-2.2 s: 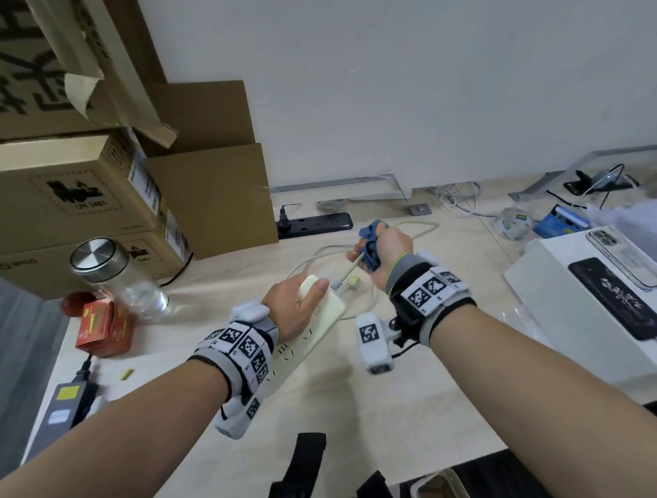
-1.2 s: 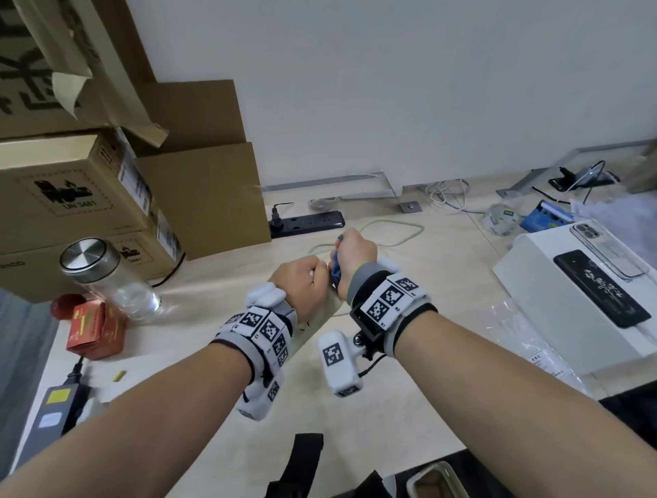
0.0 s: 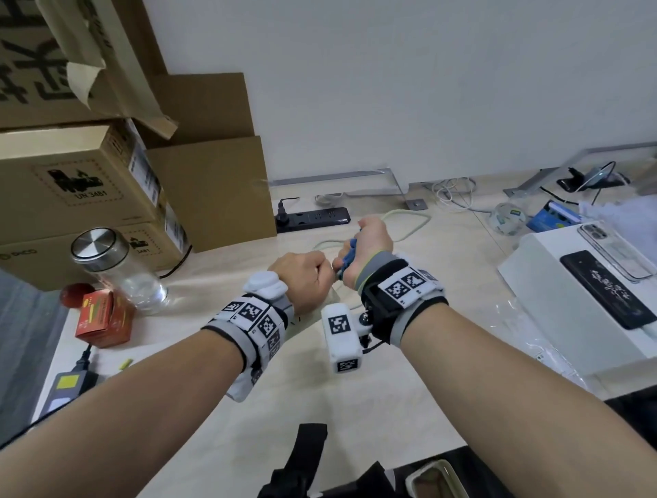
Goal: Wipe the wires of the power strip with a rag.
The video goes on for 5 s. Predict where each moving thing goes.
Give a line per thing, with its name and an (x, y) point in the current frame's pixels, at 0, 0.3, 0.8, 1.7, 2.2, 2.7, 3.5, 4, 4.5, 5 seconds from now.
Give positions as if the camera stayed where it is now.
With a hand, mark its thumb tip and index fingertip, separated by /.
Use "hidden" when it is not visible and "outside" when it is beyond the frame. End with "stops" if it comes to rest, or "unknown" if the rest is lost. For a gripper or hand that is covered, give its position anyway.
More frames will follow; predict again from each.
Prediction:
white power strip with cord: (301, 323) (292, 331) (293, 317) (289, 327) (289, 328) (285, 334) (290, 337) (298, 334) (282, 362) (260, 409)
blue rag: (349, 255) (373, 247) (336, 260) (354, 256) (340, 267) (344, 266) (363, 245) (334, 256) (388, 233) (353, 271)
left hand: (325, 266)/(318, 281) (312, 283)/(306, 299) (306, 263)/(303, 279) (300, 277)/(297, 293) (309, 277)/(302, 292) (296, 277)/(288, 298) (333, 278)/(322, 295) (329, 277)/(325, 286) (324, 318)/(315, 327) (308, 366)/(290, 380)
right hand: (359, 225)/(362, 238) (383, 226)/(385, 232) (352, 214)/(345, 239) (367, 217)/(365, 234) (346, 235)/(353, 243) (362, 225)/(350, 248) (376, 222)/(371, 235) (346, 236)/(331, 250) (401, 218)/(394, 219) (360, 258)/(352, 265)

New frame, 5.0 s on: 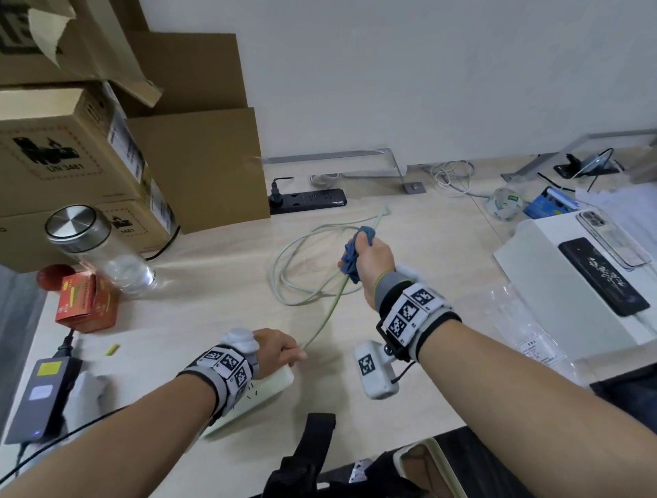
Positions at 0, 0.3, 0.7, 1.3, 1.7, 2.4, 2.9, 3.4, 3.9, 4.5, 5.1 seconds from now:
white power strip with cord: (257, 395) (275, 383) (254, 398) (243, 379) (238, 391) (227, 385) (237, 379) (235, 386) (236, 380) (239, 387) (233, 386)
blue rag: (353, 256) (352, 263) (357, 257) (422, 167) (379, 174) (386, 186) (379, 170) (334, 203) (370, 188) (319, 207) (413, 186)
left hand: (305, 352)/(286, 366) (322, 311)/(325, 296) (344, 266)/(349, 292) (304, 247)/(294, 280) (336, 246)/(337, 238) (316, 213)/(295, 246) (262, 223)/(273, 229) (319, 198)/(294, 233) (288, 243)/(298, 254) (314, 214)/(310, 235) (266, 247)/(231, 269)
right hand: (361, 242)/(353, 250) (362, 246)/(350, 256) (367, 235)/(350, 247) (440, 141)/(428, 151) (395, 150)/(379, 164) (399, 168)/(396, 168) (401, 150)/(380, 160) (348, 176)/(339, 188) (392, 171)/(378, 171) (327, 198)/(323, 199) (421, 178)/(410, 178)

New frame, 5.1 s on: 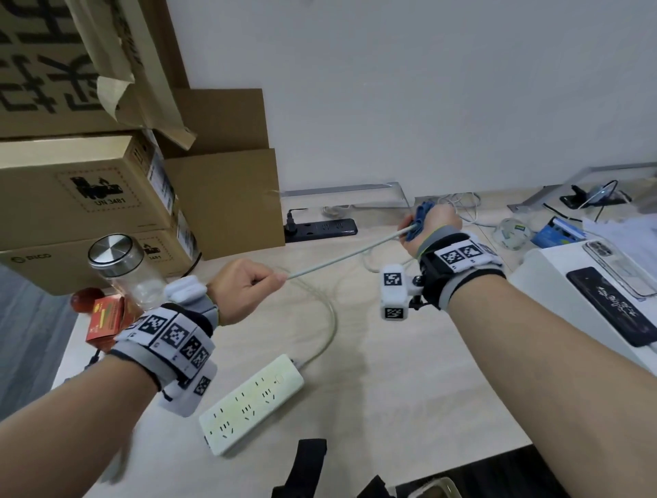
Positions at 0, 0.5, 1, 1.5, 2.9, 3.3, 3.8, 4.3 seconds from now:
white power strip with cord: (251, 405) (243, 412) (252, 409) (243, 418) (254, 417) (257, 407) (254, 403) (253, 412)
blue rag: (420, 219) (339, 226) (402, 225) (346, 220) (342, 226) (393, 228) (366, 215) (365, 232)
left hand: (285, 273)/(253, 293) (323, 231)/(332, 254) (315, 269)/(279, 292) (329, 233)/(341, 256) (334, 232)/(326, 263) (311, 261)/(276, 283) (303, 267)/(304, 272) (339, 245)/(316, 273)
right hand: (427, 211)/(416, 212) (354, 201)/(334, 212) (407, 228)/(399, 220) (359, 192)/(344, 209) (355, 208)/(338, 223) (406, 218)/(393, 219) (384, 199)/(367, 207) (376, 223)/(365, 224)

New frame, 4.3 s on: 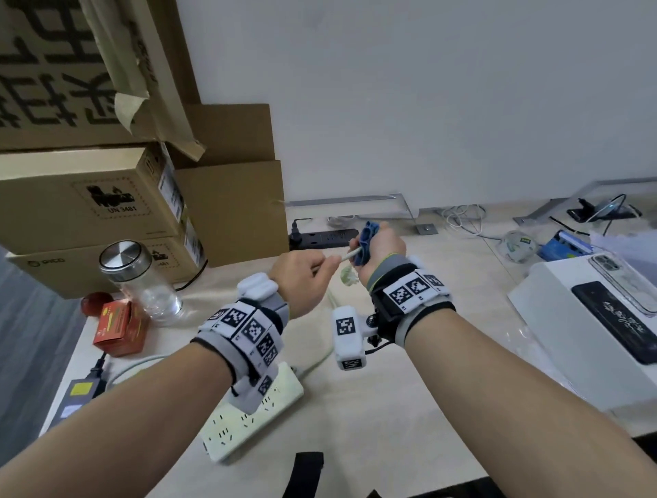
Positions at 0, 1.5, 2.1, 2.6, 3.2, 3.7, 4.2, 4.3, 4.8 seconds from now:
white power strip with cord: (249, 417) (281, 395) (286, 385) (296, 383) (290, 383) (288, 379) (241, 421) (240, 420) (244, 429)
blue rag: (365, 242) (343, 288) (357, 304) (384, 260) (364, 280) (368, 278) (353, 289) (354, 286) (375, 263)
left hand: (338, 254)/(315, 281) (335, 324)/(329, 341) (308, 292)/(323, 296) (333, 289)/(345, 297) (345, 296)/(348, 324) (335, 286)/(340, 314) (344, 276)/(332, 304) (344, 272)/(332, 301) (350, 283)/(360, 304)
right hand: (376, 233)/(365, 234) (350, 265)/(334, 284) (363, 283)/(348, 286) (396, 244)/(393, 242) (366, 250)/(353, 275) (378, 250)/(357, 248) (356, 272)/(359, 297) (361, 265)/(362, 294) (393, 242)/(360, 249)

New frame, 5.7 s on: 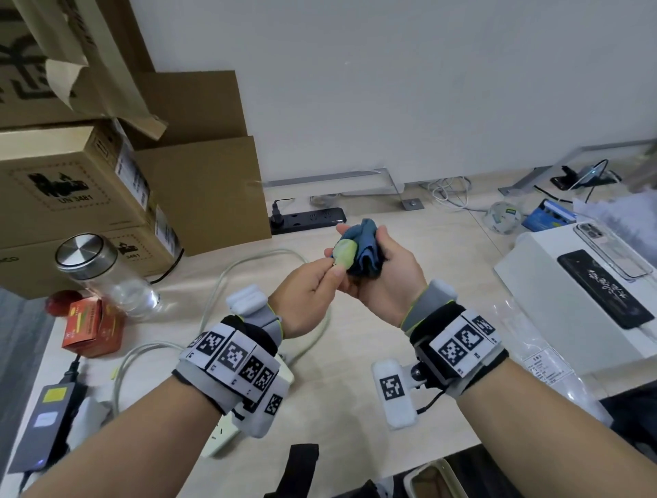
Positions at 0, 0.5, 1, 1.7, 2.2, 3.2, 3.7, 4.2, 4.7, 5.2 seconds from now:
white power strip with cord: (224, 431) (234, 427) (248, 421) (240, 418) (224, 419) (229, 423) (227, 422) (238, 413) (223, 422) (222, 418)
blue rag: (365, 247) (361, 242) (361, 242) (340, 246) (369, 227) (382, 220) (333, 250) (355, 240) (377, 239) (330, 278)
left hand: (343, 265)/(340, 291) (356, 277)/(341, 288) (349, 278)/(336, 286) (330, 261)/(327, 266) (323, 249)/(333, 272) (340, 263)/(327, 280) (334, 261)/(342, 256) (343, 259)/(333, 271) (333, 254)/(329, 278) (327, 276)/(313, 287)
right hand: (375, 226)/(338, 229) (367, 225)/(343, 242) (356, 247)/(344, 228) (335, 258)/(329, 223) (376, 216)/(364, 225) (395, 180)/(380, 209) (337, 234)/(345, 218) (362, 211)/(330, 223) (386, 210)/(370, 210) (334, 258)/(335, 264)

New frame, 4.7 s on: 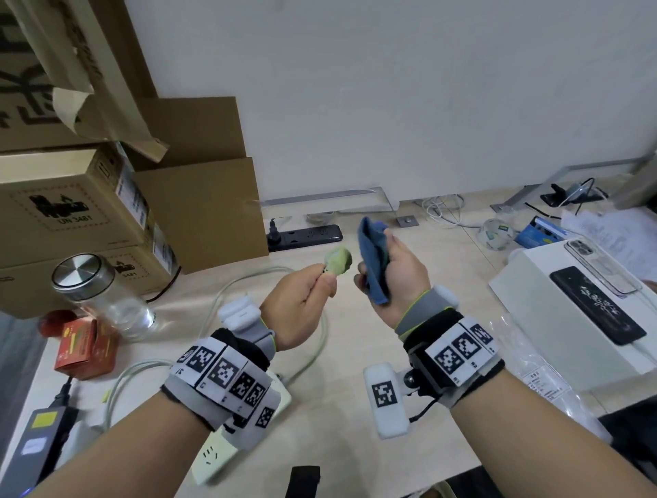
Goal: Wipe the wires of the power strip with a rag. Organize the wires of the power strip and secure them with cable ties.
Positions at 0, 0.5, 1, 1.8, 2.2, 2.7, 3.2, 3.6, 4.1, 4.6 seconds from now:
white power strip with cord: (220, 448) (219, 444) (222, 451) (225, 447) (243, 439) (234, 415) (234, 426) (234, 426) (232, 423) (320, 355)
blue rag: (374, 259) (327, 298) (370, 240) (355, 259) (347, 259) (363, 319) (331, 333) (211, 370) (136, 464) (167, 425)
left hand: (331, 275)/(327, 299) (325, 297)/(311, 308) (339, 263)/(327, 293) (344, 268)/(330, 291) (344, 289)/(333, 302) (343, 380)/(334, 382) (346, 386)/(339, 365) (200, 357)/(212, 354) (138, 437)/(138, 443) (164, 426)/(154, 423)
right hand: (382, 231)/(366, 231) (331, 279)/(333, 284) (364, 226)/(352, 228) (360, 222)/(330, 246) (348, 239)/(333, 261) (361, 291)/(353, 313) (329, 309)/(318, 313) (199, 370)/(194, 346) (234, 450)/(203, 410) (314, 371)/(321, 335)

